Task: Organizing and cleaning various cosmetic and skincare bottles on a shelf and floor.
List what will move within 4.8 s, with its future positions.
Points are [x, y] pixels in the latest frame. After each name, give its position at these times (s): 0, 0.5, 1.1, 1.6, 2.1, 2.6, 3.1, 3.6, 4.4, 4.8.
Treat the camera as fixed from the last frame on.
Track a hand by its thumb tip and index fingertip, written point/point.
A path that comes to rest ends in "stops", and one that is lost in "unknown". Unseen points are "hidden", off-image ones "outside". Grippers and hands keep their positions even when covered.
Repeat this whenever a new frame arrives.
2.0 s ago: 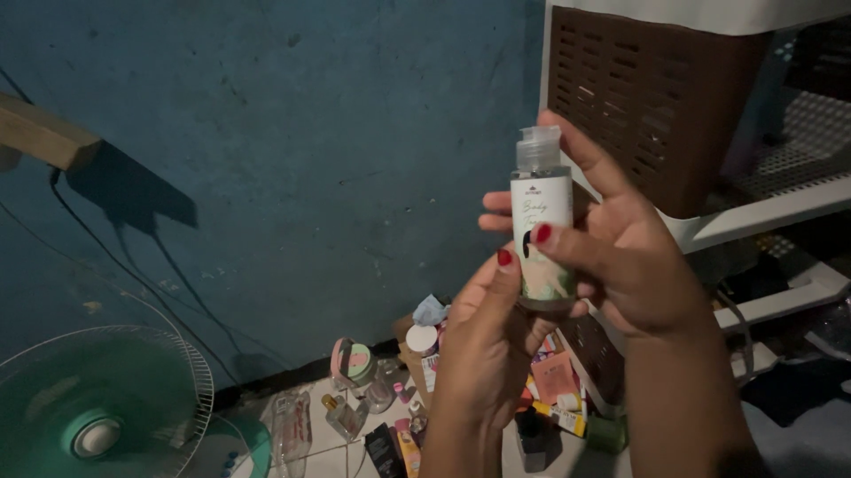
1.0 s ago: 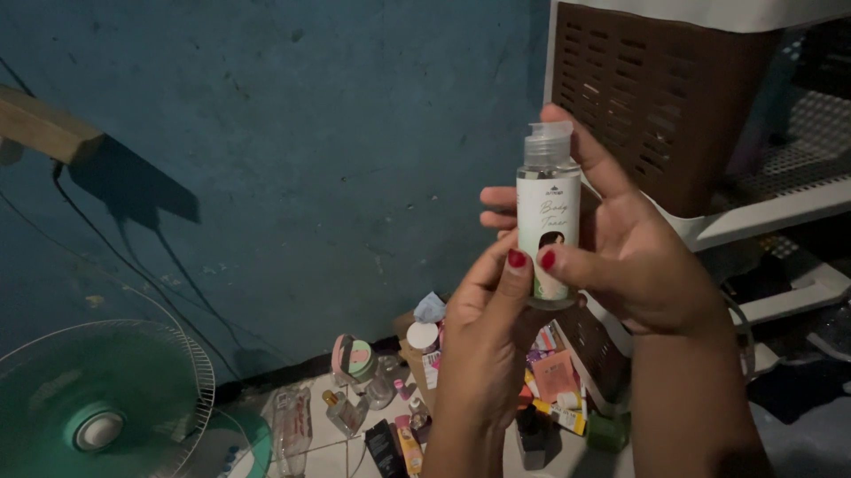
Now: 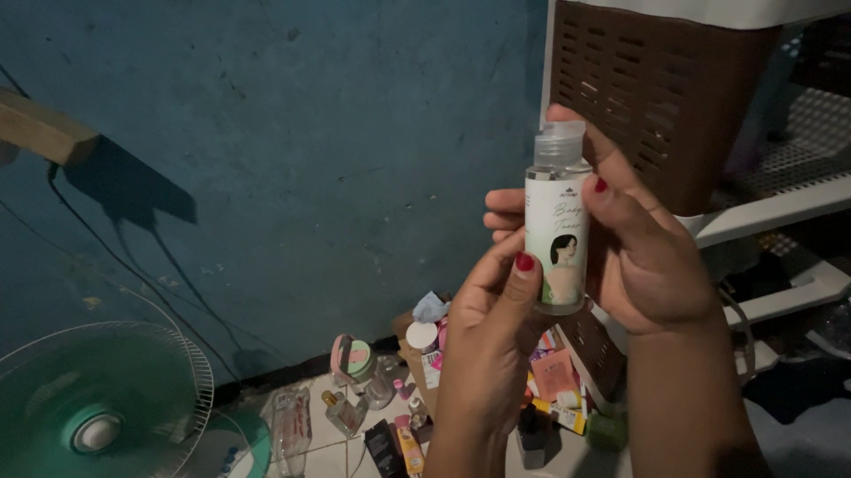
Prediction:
clear body toner bottle with white-green label: [557, 220] [557, 221] [556, 221] [574, 216] [569, 217] [565, 221] [561, 219] [546, 215] [573, 219] [582, 223]
left hand: [521, 256]/[545, 224] [522, 254]/[544, 225] [530, 257]/[536, 226] [563, 269]/[540, 225] [566, 272]/[537, 231] [570, 271]/[537, 235] [552, 266]/[533, 232] [512, 250]/[537, 230] [562, 266]/[548, 230] [584, 276]/[558, 233]
right hand: [597, 183]/[551, 114] [594, 184]/[549, 116] [579, 225]/[553, 116] [602, 208]/[579, 126] [599, 229]/[555, 130] [599, 216]/[553, 135] [600, 165]/[548, 133] [644, 158]/[626, 158] [595, 209]/[542, 158] [613, 173]/[545, 169]

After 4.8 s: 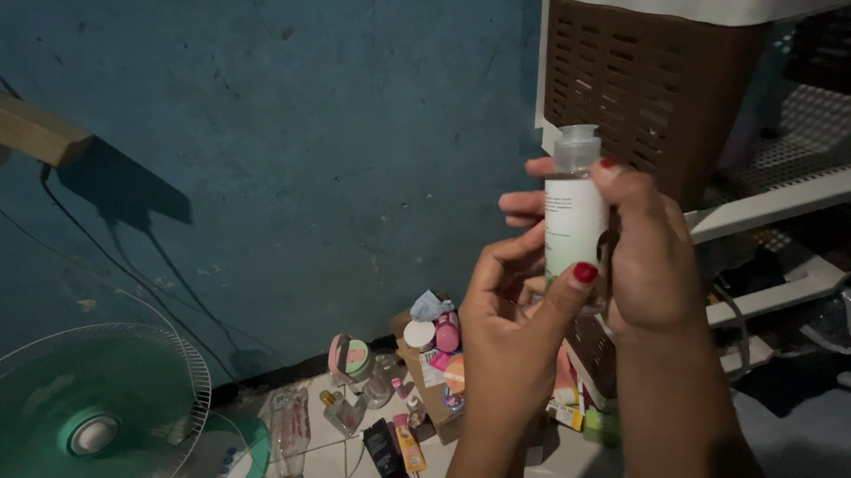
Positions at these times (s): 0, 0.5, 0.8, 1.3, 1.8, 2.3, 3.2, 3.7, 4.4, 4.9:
clear body toner bottle with white-green label: [576, 220] [578, 220] [577, 220] [575, 226] [566, 247] [569, 248] [571, 250] [571, 253] [568, 253] [572, 259]
left hand: [578, 273]/[552, 231] [579, 272]/[551, 230] [583, 275]/[550, 240] [575, 273]/[550, 245] [512, 259]/[554, 255] [585, 274]/[554, 238] [582, 285]/[550, 233] [581, 286]/[547, 226] [582, 289]/[546, 229] [562, 299]/[543, 233]
right hand: [605, 171]/[538, 167] [609, 200]/[538, 169] [617, 191]/[544, 167] [609, 175]/[536, 182] [631, 157]/[569, 128] [601, 164]/[555, 172] [630, 157]/[547, 166] [626, 164]/[536, 165] [624, 170]/[534, 162] [625, 219]/[540, 214]

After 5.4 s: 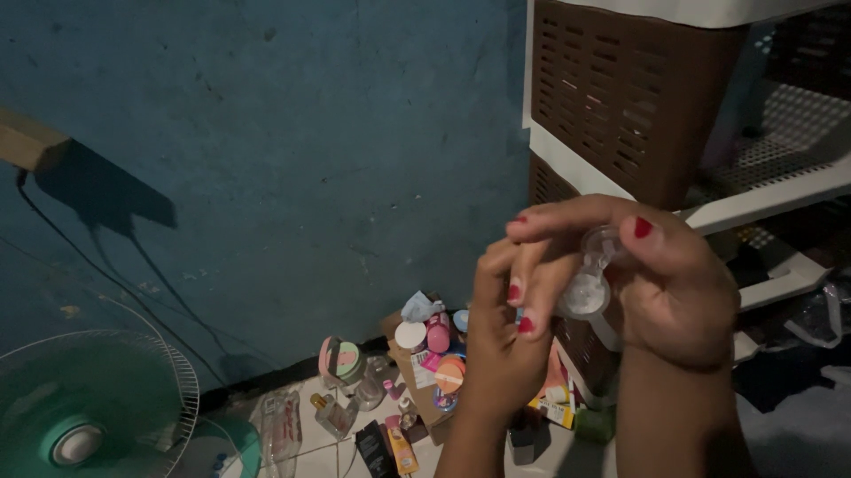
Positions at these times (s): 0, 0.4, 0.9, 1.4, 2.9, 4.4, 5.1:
clear body toner bottle with white-green label: [577, 284] [577, 287] [579, 284] [543, 245] [531, 206] outside outside
left hand: [552, 289]/[537, 246] [556, 289]/[535, 243] [552, 293]/[537, 243] [533, 270]/[542, 231] [499, 229]/[512, 205] outside outside
right hand: [636, 224]/[522, 224] [636, 220]/[529, 240] [637, 219]/[526, 234] [613, 159]/[563, 93] [604, 168]/[530, 163] outside outside

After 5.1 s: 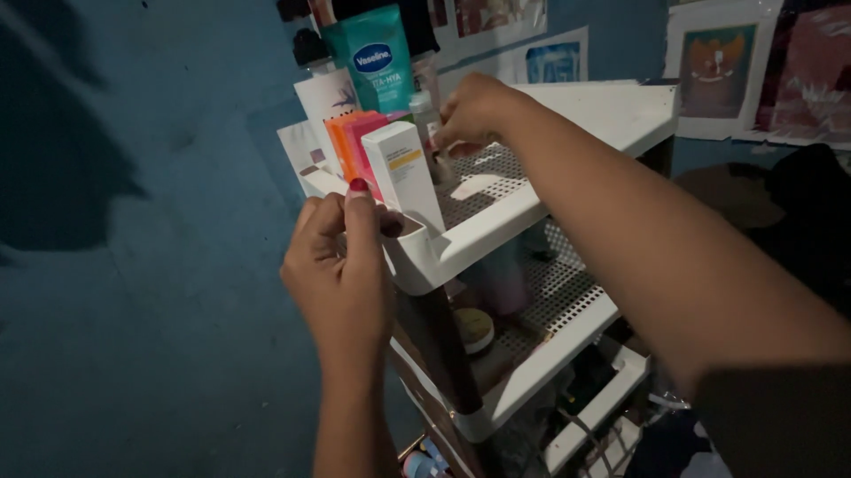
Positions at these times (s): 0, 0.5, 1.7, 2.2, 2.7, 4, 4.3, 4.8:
clear body toner bottle with white-green label: [431, 138] [427, 141] [386, 172] hidden hidden hidden hidden hidden
left hand: [358, 195]/[380, 212] [366, 205]/[383, 220] [264, 428]/[257, 365] outside outside outside outside outside
right hand: [433, 145]/[443, 141] [439, 162]/[449, 154] [385, 380]/[370, 357] [378, 464]/[368, 441] outside/[398, 475] [439, 472]/[438, 464] outside/[434, 475] outside

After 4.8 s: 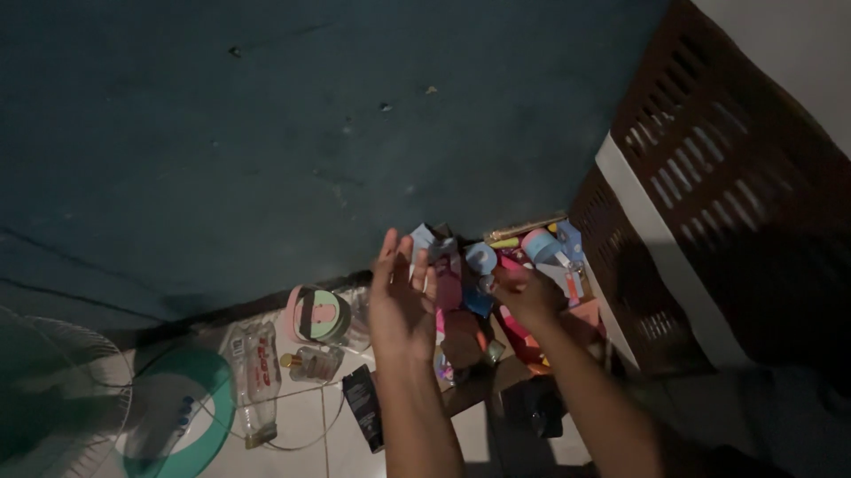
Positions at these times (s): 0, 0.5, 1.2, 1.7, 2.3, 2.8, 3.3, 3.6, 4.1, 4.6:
amber Glad2Glow bottle with yellow cap: [507, 285] [503, 279] [558, 219] hidden hidden hidden hidden hidden hidden hidden
left hand: [385, 254]/[389, 232] [393, 253]/[397, 230] [496, 292]/[465, 200] unknown
right hand: [491, 289]/[506, 279] [508, 270]/[510, 275] [570, 239]/[540, 183] [773, 436]/[731, 185] unknown

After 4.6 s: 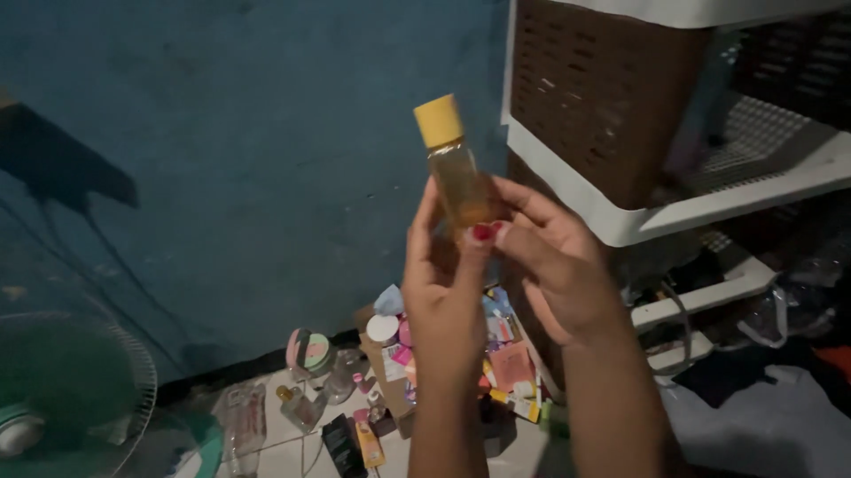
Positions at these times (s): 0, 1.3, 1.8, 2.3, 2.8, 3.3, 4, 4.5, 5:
amber Glad2Glow bottle with yellow cap: [457, 175] [438, 189] [312, 245] [319, 245] [310, 230] [389, 200] [401, 219] [383, 229] [341, 231]
light blue cloth: [390, 301] [390, 301] [390, 301] [390, 301] [394, 239] [342, 266] [437, 224] [402, 256] [375, 281]
left hand: [479, 230]/[440, 180] [421, 207]/[439, 192] [292, 266]/[300, 238] [305, 264]/[311, 245] [303, 247]/[314, 224] [421, 242]/[380, 193] [378, 242]/[366, 185] [364, 252]/[353, 196] [330, 255]/[305, 197]
right hand: [505, 228]/[485, 184] [673, 156]/[639, 188] [421, 282]/[416, 269] [405, 324]/[397, 309] [411, 247]/[411, 226] [396, 264]/[385, 181] [449, 218]/[451, 159] [421, 248]/[407, 221] [394, 273]/[377, 237]

